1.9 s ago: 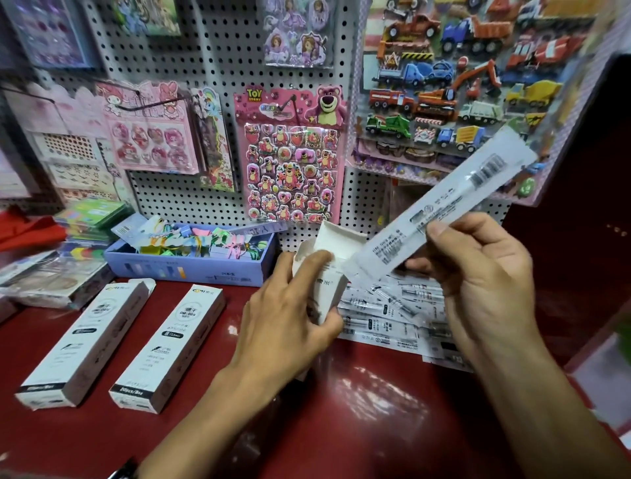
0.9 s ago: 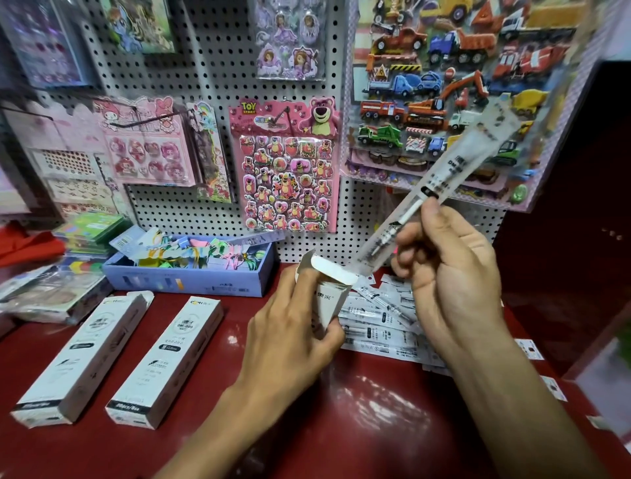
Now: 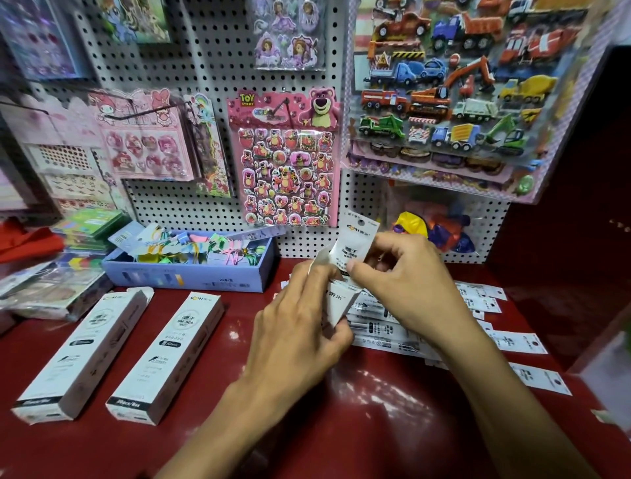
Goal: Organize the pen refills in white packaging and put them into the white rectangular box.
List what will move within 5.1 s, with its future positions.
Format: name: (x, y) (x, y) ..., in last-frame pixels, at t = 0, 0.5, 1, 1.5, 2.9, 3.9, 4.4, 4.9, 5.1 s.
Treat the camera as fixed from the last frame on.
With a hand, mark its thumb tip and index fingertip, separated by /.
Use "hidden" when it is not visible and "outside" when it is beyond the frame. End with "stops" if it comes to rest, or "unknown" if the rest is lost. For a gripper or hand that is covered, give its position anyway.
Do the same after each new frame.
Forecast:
white rectangular refill box: (333, 304) (337, 305) (334, 298) (302, 294) (335, 299) (334, 303) (332, 305) (358, 287) (354, 297)
pen refill in white sleeve: (345, 259) (358, 269) hidden hidden hidden hidden hidden hidden hidden
pen refill in white sleeve: hidden hidden hidden (384, 340) (384, 234) (354, 284) (346, 289) (368, 294) (366, 310)
left hand: (347, 323)/(338, 274) (349, 327)/(341, 271) (343, 320)/(337, 253) (317, 303)/(302, 253) (343, 322)/(336, 276) (337, 332)/(336, 264) (335, 334)/(344, 259) (354, 326)/(356, 258) (345, 329)/(354, 274)
right hand: (346, 255)/(356, 263) (348, 258)/(353, 271) (353, 255)/(336, 255) (372, 340)/(367, 325) (379, 242)/(375, 253) (354, 278)/(359, 286) (334, 297)/(338, 302) (337, 299)/(349, 303) (335, 328)/(343, 299)

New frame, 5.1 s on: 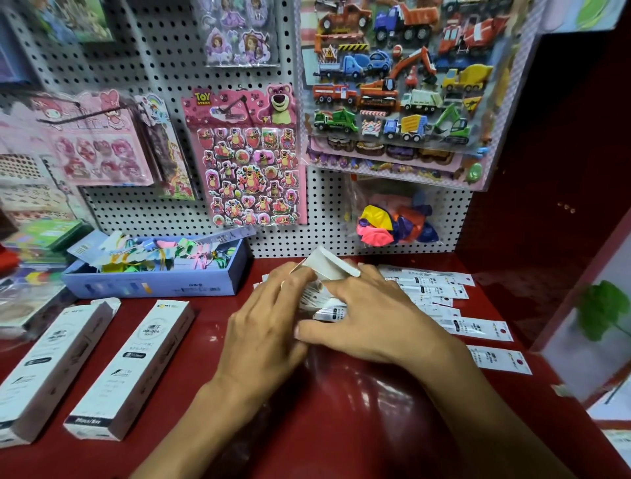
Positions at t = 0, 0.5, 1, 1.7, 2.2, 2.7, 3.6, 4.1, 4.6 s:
white rectangular refill box: (314, 294) (313, 291) (305, 287) (266, 286) (254, 276) (257, 277) (277, 305) (277, 306) (306, 303)
pen refill in white sleeve: hidden hidden hidden (349, 315) (337, 301) (353, 245) (336, 301) (318, 284) (322, 301)
left hand: (307, 326)/(312, 270) (310, 324)/(320, 256) (307, 305)/(299, 267) (273, 292)/(250, 251) (261, 299)/(252, 253) (249, 312)/(260, 261) (295, 332)/(318, 286) (292, 329)/(305, 255) (307, 336)/(314, 258)
right hand: (292, 327)/(304, 296) (298, 314)/(304, 289) (306, 303)/(312, 264) (345, 324)/(345, 309) (347, 299)/(346, 299) (394, 270)/(383, 259) (339, 302)/(336, 280) (324, 292)/(320, 277) (307, 315)/(302, 292)

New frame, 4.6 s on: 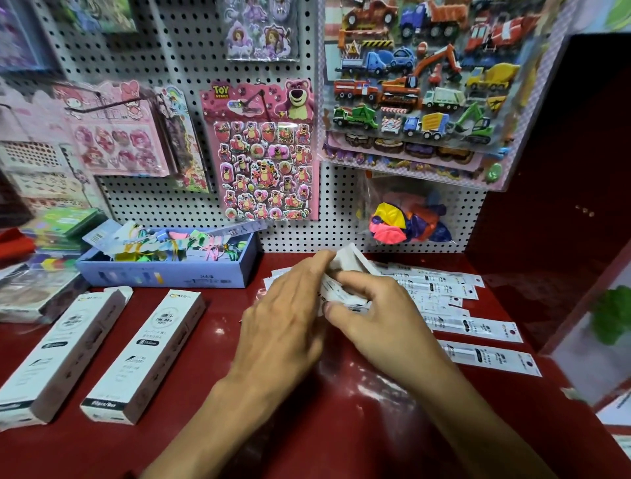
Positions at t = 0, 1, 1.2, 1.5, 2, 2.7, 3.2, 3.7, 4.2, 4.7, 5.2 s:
white rectangular refill box: (320, 296) (338, 299) (337, 310) (325, 320) (320, 323) (288, 287) (295, 272) (282, 274) (267, 298) (202, 351) (165, 350)
white rectangular refill box: (144, 354) (144, 354) (144, 354) (144, 354) (144, 354) (144, 354) (144, 354) (144, 354) (144, 354) (148, 355) (115, 361)
white rectangular refill box: (55, 356) (55, 356) (55, 356) (55, 356) (55, 356) (55, 356) (55, 356) (55, 356) (55, 356) (55, 356) (59, 333)
left hand: (320, 329)/(331, 252) (359, 309)/(331, 257) (345, 286)/(335, 265) (332, 286)/(325, 270) (322, 296)/(315, 258) (251, 254)/(240, 231) (238, 266)/(233, 270) (233, 261)/(216, 257) (219, 278)/(213, 269) (140, 342)/(140, 339) (73, 340)/(65, 308)
right hand: (323, 308)/(317, 285) (340, 261)/(357, 222) (354, 253)/(335, 241) (332, 272)/(314, 248) (327, 276)/(313, 262) (324, 308)/(327, 273) (352, 275)/(347, 254) (353, 290)/(348, 287) (306, 322)/(322, 311) (221, 372)/(232, 352) (161, 402)/(164, 349)

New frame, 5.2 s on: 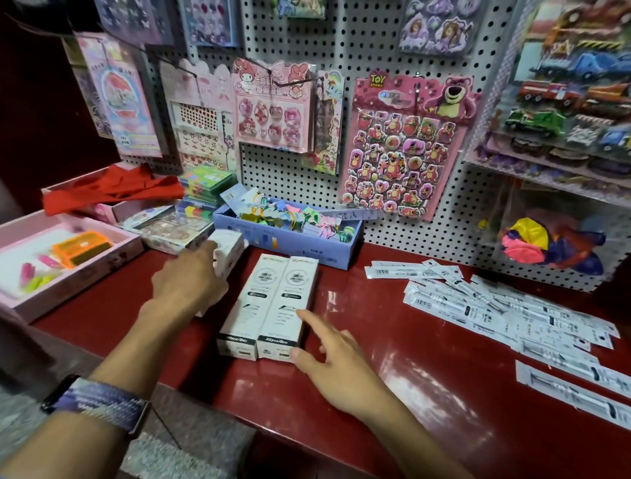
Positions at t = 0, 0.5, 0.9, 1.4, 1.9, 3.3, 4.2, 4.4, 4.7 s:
white rectangular refill box: (209, 269) (356, 301) (327, 314) stops
pen refill in white sleeve: (577, 397) (577, 397) (580, 404) (476, 371) (470, 372) (466, 344) hidden hidden hidden
bunch of packaged pen refills: hidden (488, 312) (488, 312) (510, 313) (478, 318) (468, 347) (452, 321) (489, 311) (506, 333)
pen refill in white sleeve: hidden hidden hidden hidden hidden hidden (544, 363) (549, 313) (508, 322)
left hand: (220, 277)/(214, 249) (366, 312)/(372, 278) (445, 321)/(453, 288) (476, 320)/(480, 311) (476, 330)/(471, 317) (488, 314)/(486, 317) (479, 282)/(466, 295) (538, 316)/(511, 291) (548, 335)/(540, 323)
right hand: (291, 349)/(294, 305) (409, 309)/(404, 306) (592, 399)/(582, 394) (536, 399)/(493, 351) (516, 380)/(489, 351) (491, 340)/(491, 329) (536, 343)/(520, 341) (545, 336)/(512, 327) (509, 335)/(508, 352)

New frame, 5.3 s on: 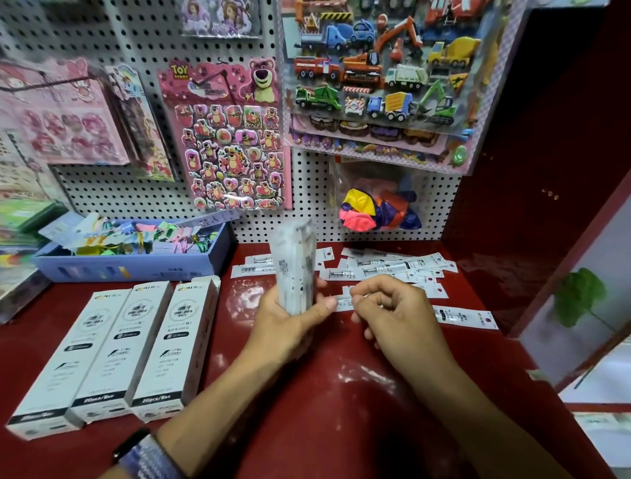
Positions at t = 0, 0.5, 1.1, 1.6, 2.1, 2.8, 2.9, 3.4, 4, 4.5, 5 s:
white rectangular refill box: (178, 344) (178, 344) (178, 344) (178, 344) (193, 358) (233, 320) (236, 317) (237, 316) (199, 329) stops
bunch of packaged pen refills: (296, 277) (346, 328) (347, 291) (308, 293) (330, 274) (303, 273) (302, 274) (295, 273) hidden hidden hidden
bunch of packaged pen refills: hidden hidden hidden hidden hidden hidden hidden (385, 301) (353, 302) (337, 327) (320, 327)
left hand: (334, 304)/(324, 288) (371, 361)/(373, 351) (330, 311)/(348, 315) (246, 269)/(235, 317) (234, 314)/(221, 282) (279, 331)/(281, 256) (279, 328)/(279, 253) (275, 322)/(276, 255) (305, 321)/(306, 292) (340, 344)/(350, 302) (322, 331)/(330, 315)
right hand: (354, 299)/(351, 298) (339, 292)/(329, 292) (356, 275)/(331, 261) (306, 278)/(296, 279) (327, 262)/(320, 263) (294, 268)/(293, 262) (317, 254)/(317, 248) (300, 278)/(291, 275) (410, 315)/(386, 295) (361, 341)/(350, 333) (363, 303)/(368, 306)

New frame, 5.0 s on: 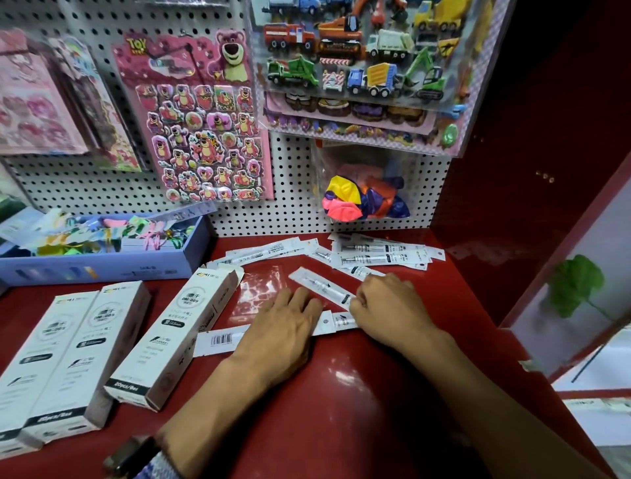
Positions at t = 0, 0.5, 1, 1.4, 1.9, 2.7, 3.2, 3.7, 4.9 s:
bunch of packaged pen refills: (306, 324) (330, 341) (264, 240) (270, 312) (257, 324) (272, 384) outside outside outside
pen refill in white sleeve: hidden hidden (228, 157) (224, 365) hidden hidden outside outside outside
left hand: (307, 329)/(315, 312) (322, 337)/(312, 325) (299, 243)/(283, 268) (287, 264)/(294, 261) (245, 266)/(252, 273) (276, 364)/(293, 352) outside outside outside
right hand: (351, 298)/(356, 300) (354, 322)/(338, 313) (398, 236)/(375, 255) (333, 274)/(324, 270) outside/(251, 435) (266, 406)/(271, 386) outside outside outside

